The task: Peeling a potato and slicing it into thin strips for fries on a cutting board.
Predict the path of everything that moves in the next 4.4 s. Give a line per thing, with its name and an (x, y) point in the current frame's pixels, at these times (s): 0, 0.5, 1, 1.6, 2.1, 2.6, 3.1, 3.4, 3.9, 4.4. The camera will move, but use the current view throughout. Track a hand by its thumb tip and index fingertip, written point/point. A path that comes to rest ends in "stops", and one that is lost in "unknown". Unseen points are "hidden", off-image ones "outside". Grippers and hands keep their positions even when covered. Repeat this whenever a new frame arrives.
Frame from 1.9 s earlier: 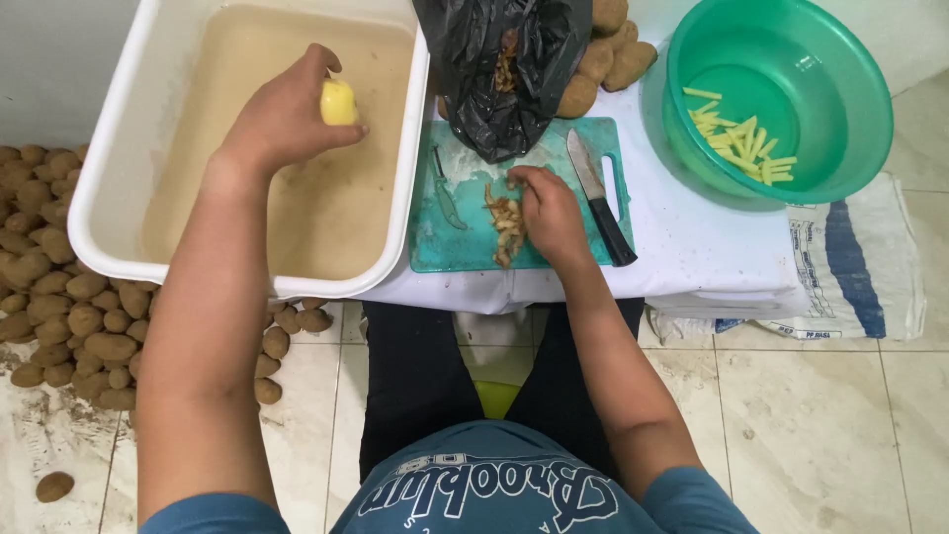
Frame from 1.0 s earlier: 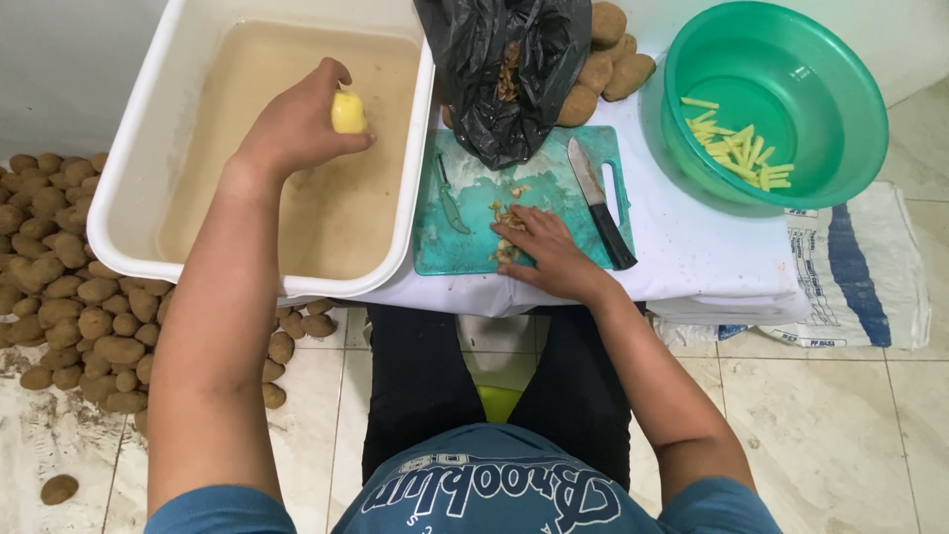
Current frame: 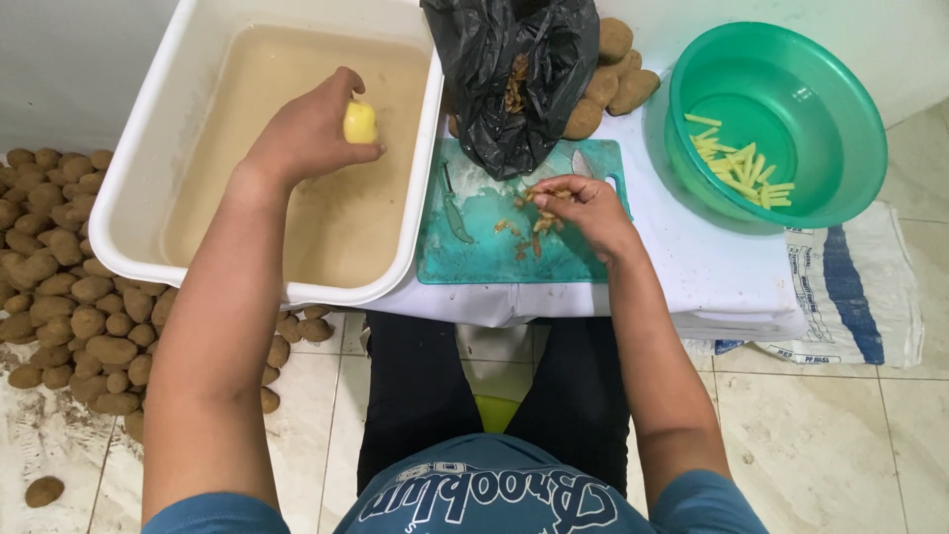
black plastic bag: (512, 83) (512, 83) (531, 68) (530, 67) (530, 66) (529, 67) (535, 89) stops
bunch of brown potato peels: (543, 211) (499, 123) (553, 57) (525, 86) (525, 86) hidden hidden hidden hidden hidden
small potato peel scraps: (519, 242) (519, 242) (519, 242) (519, 242) (519, 242) (519, 242) (519, 242) (509, 225) (515, 243) (501, 242)
right hand: (536, 202)/(537, 190) (495, 116)/(494, 106) (556, 46)/(559, 43) (540, 48)/(520, 33) (547, 42)/(535, 32) (538, 48)/(526, 24) (547, 118)/(539, 100) (517, 205)/(515, 185) (546, 228)/(539, 220) (505, 257)/(498, 237)

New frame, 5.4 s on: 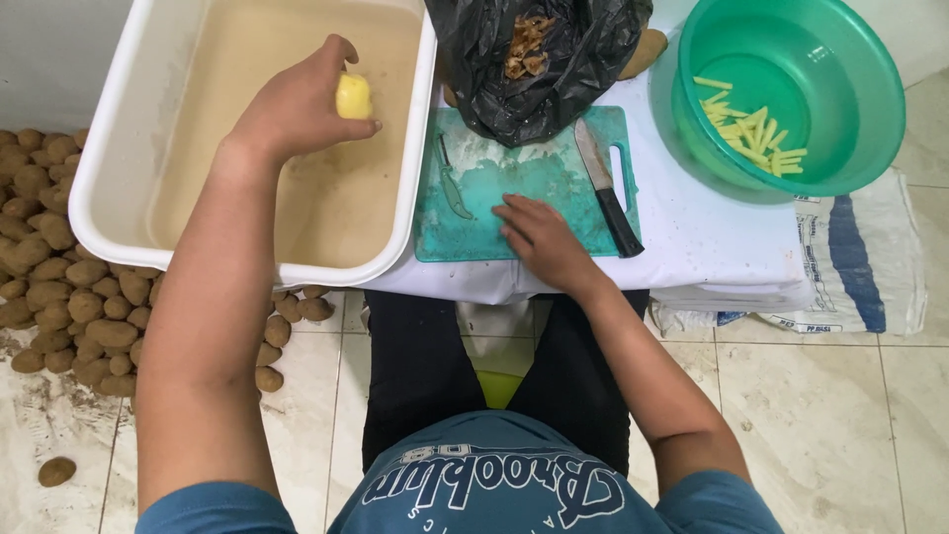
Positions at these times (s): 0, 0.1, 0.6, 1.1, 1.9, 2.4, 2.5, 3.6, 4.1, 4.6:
right hand: (504, 231)/(493, 209) (504, 243)/(493, 216) (515, 228)/(504, 223) (551, 161)/(539, 155) (574, 3)/outside (519, 103)/(509, 100) (513, 186)/(505, 185) (520, 226)/(520, 217) (576, 47)/(595, 79) (522, 85)/(519, 60)

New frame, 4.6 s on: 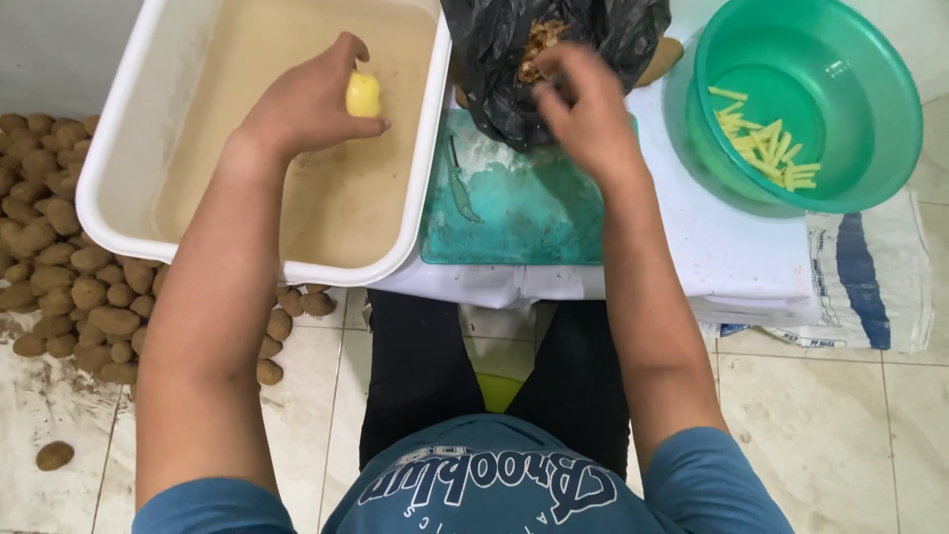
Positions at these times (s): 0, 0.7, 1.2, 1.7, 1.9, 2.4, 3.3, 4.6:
peeled yellow potato: (362, 95) (365, 96) (366, 99) (371, 103) (369, 104) (362, 100) (312, 87) (326, 81)
left hand: (382, 125)/(360, 63) (384, 126)/(363, 64) (384, 128)/(362, 71) (388, 133)/(365, 75) (387, 132)/(365, 73) (382, 130)/(359, 67) (336, 113)/(296, 57) (293, 12)/(329, 70)
right hand: (541, 89)/(539, 64) (571, 212)/(562, 189) (548, 190)/(528, 171) (551, 250)/(546, 231) (552, 243)/(544, 234) (777, 35)/(816, 53) (348, 160)/(329, 139) (324, 64)/(317, 51)

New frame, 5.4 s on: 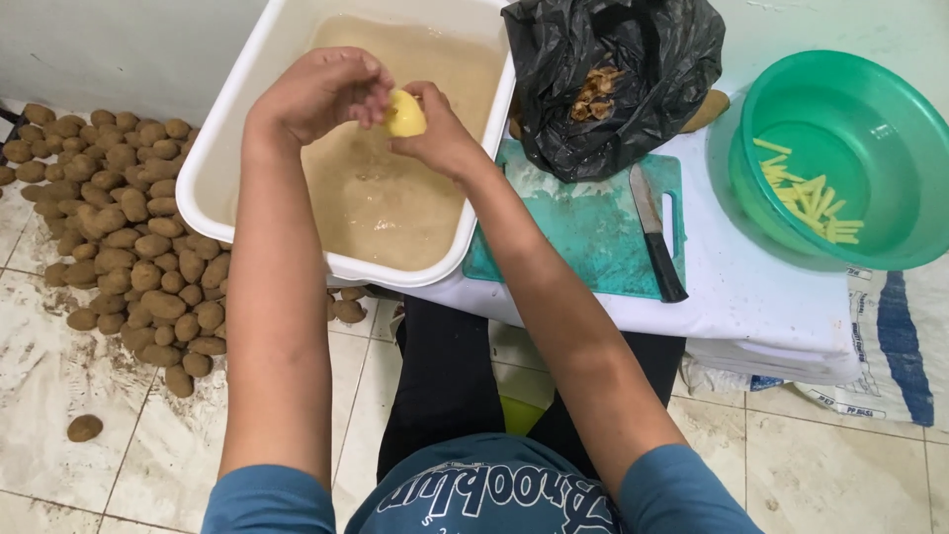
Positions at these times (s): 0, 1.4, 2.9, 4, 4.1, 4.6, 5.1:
peeled yellow potato: (405, 114) (496, 100) (590, 194) (592, 197) (595, 197) (590, 189) (579, 198)
black-handled kitchen knife: (654, 233) (654, 233) (617, 208) (605, 209) (606, 209) (637, 223) (654, 175)
left hand: (378, 69)/(389, 87) (506, 124)/(499, 73) (593, 225)/(595, 185) (591, 225)/(611, 185) (593, 227)/(612, 187) (589, 224)/(600, 179) (569, 229)/(584, 189)
right hand: (389, 144)/(404, 94) (463, 133)/(513, 73) (616, 234)/(645, 206) (598, 225)/(622, 194) (602, 227)/(624, 198) (643, 210)/(635, 188) (668, 181)/(676, 149)

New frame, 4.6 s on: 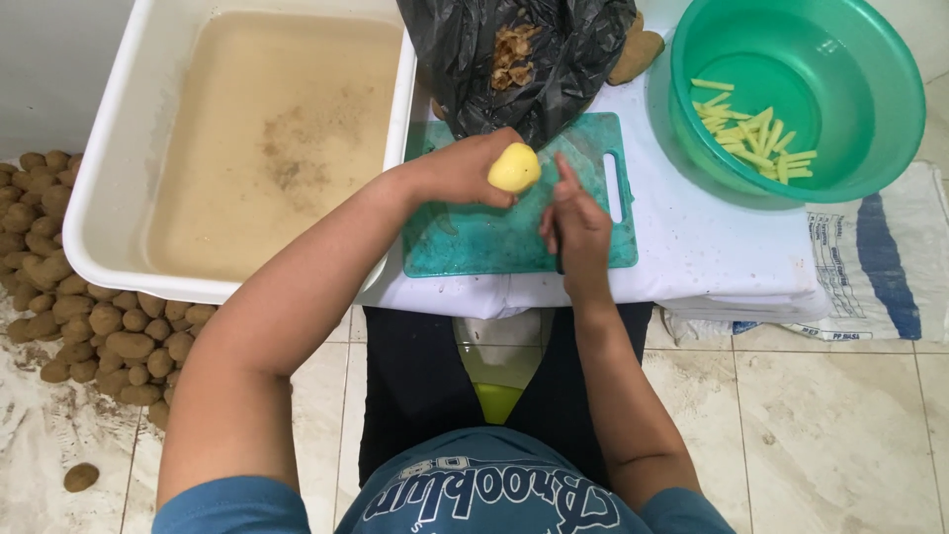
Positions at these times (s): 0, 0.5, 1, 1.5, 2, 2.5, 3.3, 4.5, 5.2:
peeled yellow potato: (513, 168) (505, 179) (500, 190) (500, 192) (500, 193) (515, 139) (535, 211) (522, 232) (534, 229)
black-handled kitchen knife: (560, 200) (569, 146) (537, 45) (583, 44) (575, 28) (562, 121) (566, 174) (607, 238) (580, 256)
black plastic bag: (517, 61) (517, 61) (517, 61) (517, 61) (517, 61) (517, 61) (517, 60) (518, 83) (518, 83)
left hand: (516, 206)/(523, 154) (498, 214)/(510, 167) (489, 224)/(494, 184) (490, 226)/(496, 181) (489, 226)/(497, 180) (507, 172)/(538, 108) (516, 126)/(503, 128) (535, 261)/(529, 205) (547, 266)/(535, 197)
right hand: (562, 186)/(555, 161) (583, 150)/(591, 111) (551, 15)/(530, 108) (559, 44)/(531, 35) (531, 41)/(547, 12) (535, 136)/(553, 105) (529, 231)/(568, 171) (601, 273)/(619, 249) (584, 277)/(590, 256)

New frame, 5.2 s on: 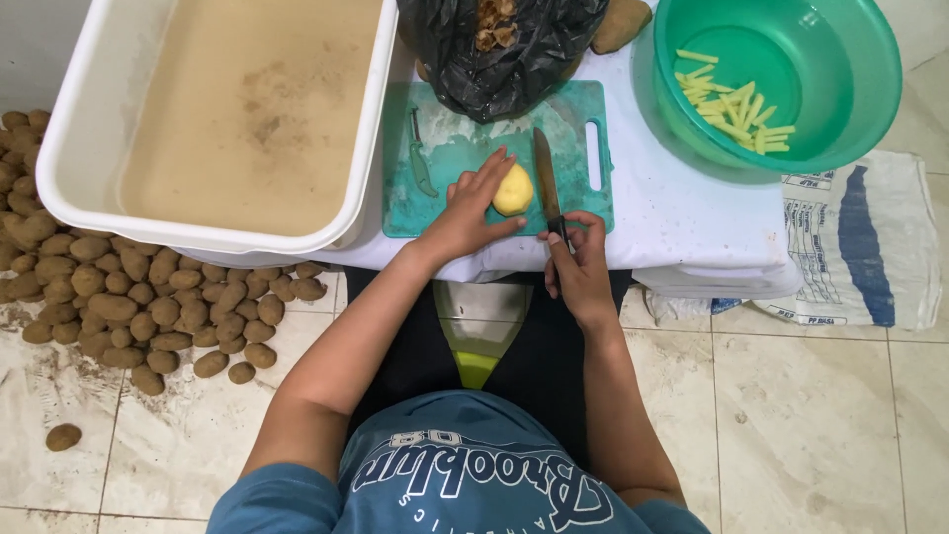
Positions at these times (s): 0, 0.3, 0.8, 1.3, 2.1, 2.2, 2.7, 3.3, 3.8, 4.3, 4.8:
black-handled kitchen knife: (553, 214) (549, 216) (551, 213) (580, 214) (548, 205) (548, 202) (549, 195) (542, 184) (539, 202) (569, 218) (547, 200)
left hand: (524, 227)/(514, 158) (522, 222)/(513, 156) (504, 226)/(515, 164) (529, 219)/(542, 161) (519, 209)/(523, 172) stops
right hand: (558, 237)/(565, 217) (551, 238)/(558, 218) (555, 239)/(560, 217) (576, 237)/(587, 216) (554, 222)/(555, 186) (552, 222)/(552, 185) (554, 218)/(552, 188) (547, 211)/(545, 184) (541, 225)/(543, 200) (579, 243)/(575, 215) (552, 222)/(551, 191)

